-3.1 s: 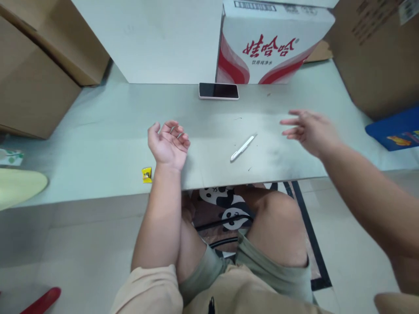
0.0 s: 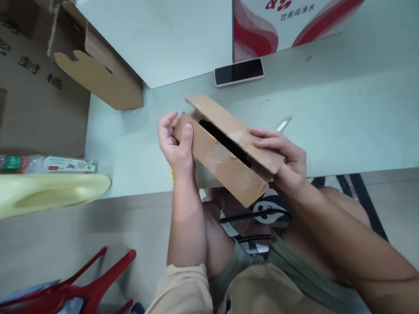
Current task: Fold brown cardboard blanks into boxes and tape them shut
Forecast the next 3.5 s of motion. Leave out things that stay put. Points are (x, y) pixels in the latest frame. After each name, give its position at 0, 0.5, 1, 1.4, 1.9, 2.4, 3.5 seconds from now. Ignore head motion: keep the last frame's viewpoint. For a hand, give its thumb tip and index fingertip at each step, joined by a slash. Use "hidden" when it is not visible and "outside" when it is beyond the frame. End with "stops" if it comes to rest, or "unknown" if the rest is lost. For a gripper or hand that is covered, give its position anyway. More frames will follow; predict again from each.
brown cardboard box with taped flaps: (228, 150) (230, 154) (207, 131) (226, 60) (257, 102) (256, 119) (243, 121)
white utility knife: (282, 126) (282, 126) (282, 126) (282, 126) (282, 126) (282, 126) (296, 175)
left hand: (183, 125)/(177, 117) (192, 129)/(196, 120) (146, 135)/(154, 127) (182, 126)/(196, 133) (217, 154)/(222, 155) (203, 151)/(207, 128) (217, 156)/(221, 129)
right hand: (269, 156)/(254, 146) (267, 159)/(253, 157) (271, 137)/(252, 129) (262, 160)/(247, 129) (293, 156)/(279, 123) (275, 163)/(262, 161) (295, 182)/(275, 177)

